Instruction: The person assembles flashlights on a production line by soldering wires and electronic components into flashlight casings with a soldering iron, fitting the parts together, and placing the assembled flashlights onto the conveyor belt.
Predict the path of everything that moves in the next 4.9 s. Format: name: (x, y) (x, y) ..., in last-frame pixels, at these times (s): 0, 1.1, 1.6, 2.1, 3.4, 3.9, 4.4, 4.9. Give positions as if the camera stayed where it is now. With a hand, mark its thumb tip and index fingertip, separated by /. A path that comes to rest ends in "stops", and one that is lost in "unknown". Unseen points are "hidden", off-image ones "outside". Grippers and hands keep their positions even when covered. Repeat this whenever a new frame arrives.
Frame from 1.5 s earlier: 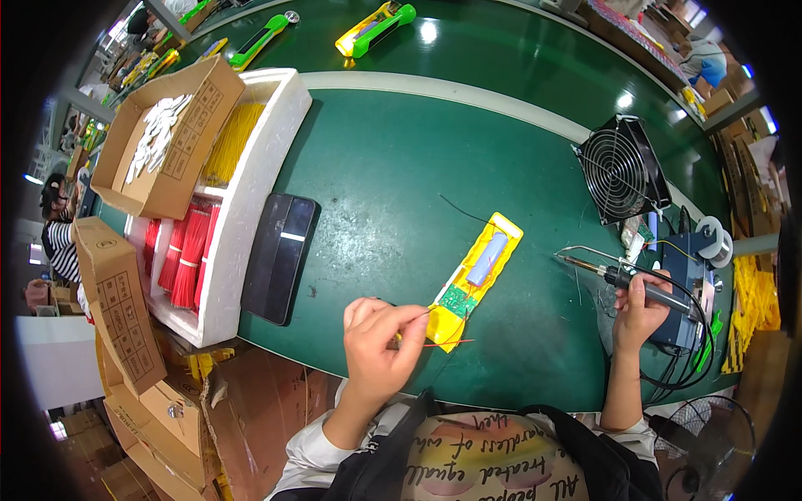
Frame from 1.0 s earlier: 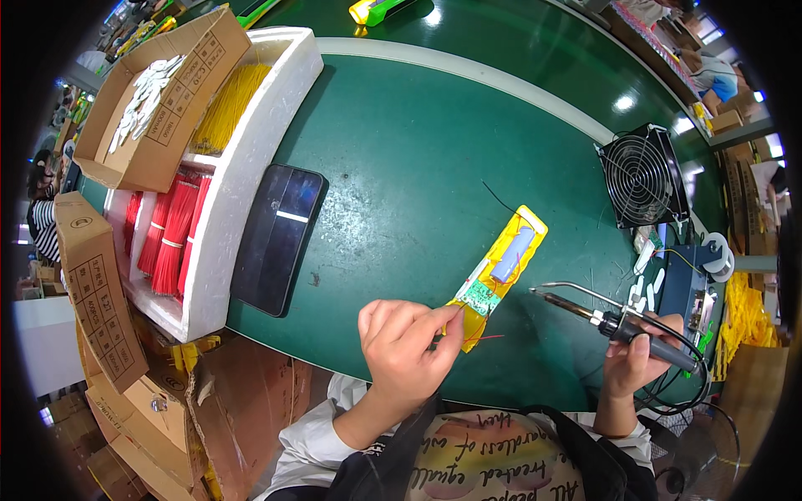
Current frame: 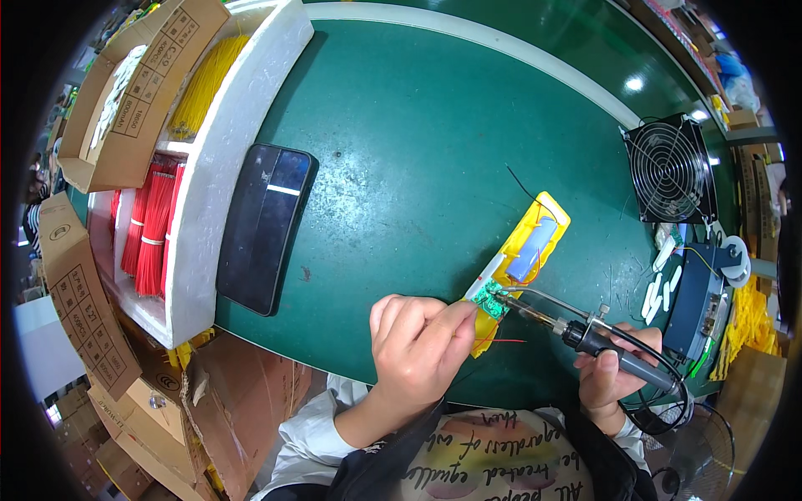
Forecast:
soldering iron: (589, 341) (586, 332) (587, 333) (588, 337) (602, 345) (618, 345) (614, 341) (617, 350)
left hand: (460, 313)/(465, 307) (459, 315)/(468, 307) (460, 314)/(467, 309) (459, 314)/(465, 308) (456, 312)/(459, 309) (463, 331)/(469, 323) (464, 335)/(467, 333) (459, 327)/(460, 324)
right hand: (602, 356)/(620, 333) (602, 340)/(621, 322) (607, 340)/(620, 324) (605, 349)/(622, 329) (616, 359)/(633, 336) (632, 350)/(643, 346) (628, 346)/(639, 342) (635, 363)/(650, 341)

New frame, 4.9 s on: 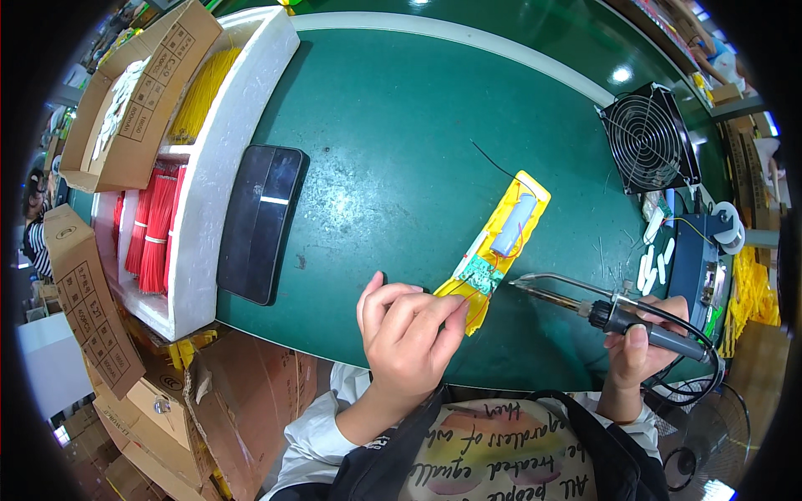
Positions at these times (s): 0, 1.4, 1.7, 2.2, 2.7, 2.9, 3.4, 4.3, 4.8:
soldering iron: (614, 318) (580, 314) (580, 314) (597, 319) (616, 324) (621, 335) (660, 339) (642, 298) (644, 304)
yellow flashlight casing with battery and circuit board: (497, 250) (497, 250) (497, 250) (497, 250) (497, 250) (491, 249) (470, 250) (431, 307) (438, 301)
left hand: (453, 308)/(453, 303) (450, 305)/(453, 305) (450, 305)/(452, 304) (450, 301)/(451, 302) (455, 296)/(453, 294) (449, 291)/(442, 287) (433, 251)/(454, 223) (397, 332)/(420, 322) (427, 317)/(424, 308)
right hand: (633, 328)/(647, 307) (593, 322)/(614, 303) (597, 322)/(616, 302) (610, 328)/(629, 307) (633, 333)/(644, 323) (636, 343)/(645, 336) (672, 344)/(675, 343) (655, 295)/(662, 297) (660, 308)/(671, 302)

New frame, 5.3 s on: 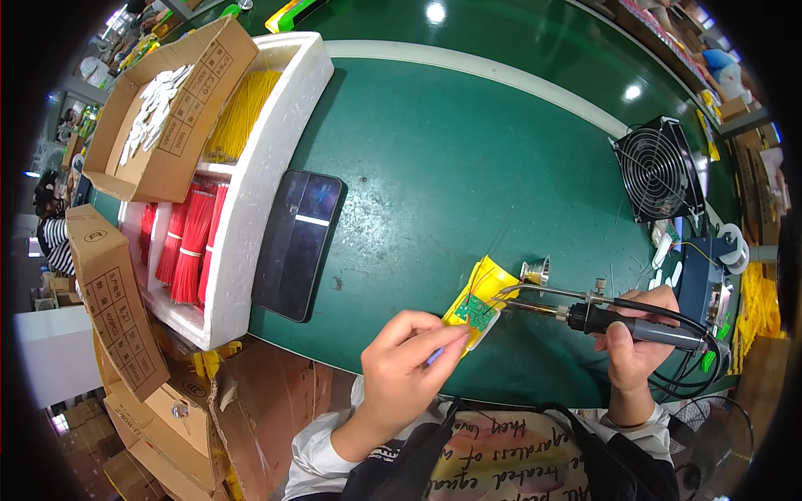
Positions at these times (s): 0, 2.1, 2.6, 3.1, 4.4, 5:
soldering iron: (593, 319) hidden (572, 330) (571, 330) (664, 265) (657, 258)

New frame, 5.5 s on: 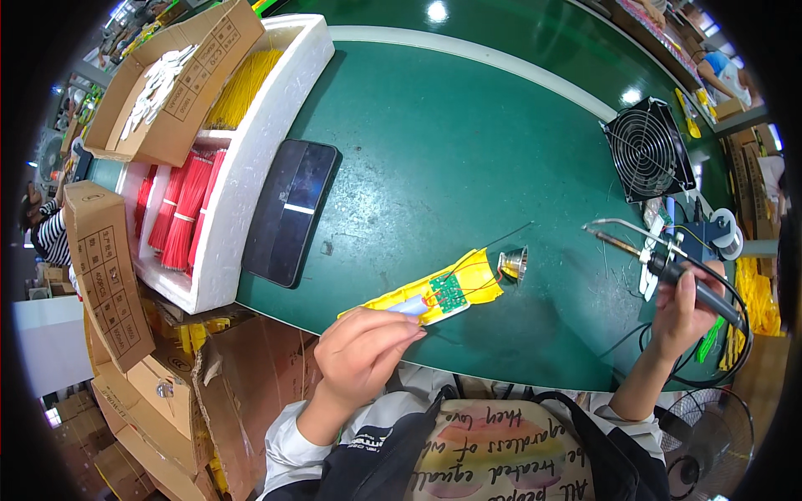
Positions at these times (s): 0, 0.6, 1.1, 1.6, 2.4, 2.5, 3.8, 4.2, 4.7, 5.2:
soldering iron: (665, 269) (564, 311) (557, 309) (555, 310) (583, 302) (585, 301) (561, 326) (566, 324) (562, 323) (557, 321)
left hand: (413, 330)/(416, 319) (427, 324)/(432, 317) (427, 328)/(431, 312) (425, 325)/(428, 311) (429, 330)/(428, 316) stops
right hand: (685, 269)/(691, 266) (577, 317)/(600, 297) (570, 311)/(590, 293) (568, 312)/(590, 292) (600, 306)/(620, 286) (602, 304)/(623, 284) (555, 340)/(583, 315) (561, 338)/(591, 312) (557, 338)/(587, 309) (553, 335)/(582, 309)

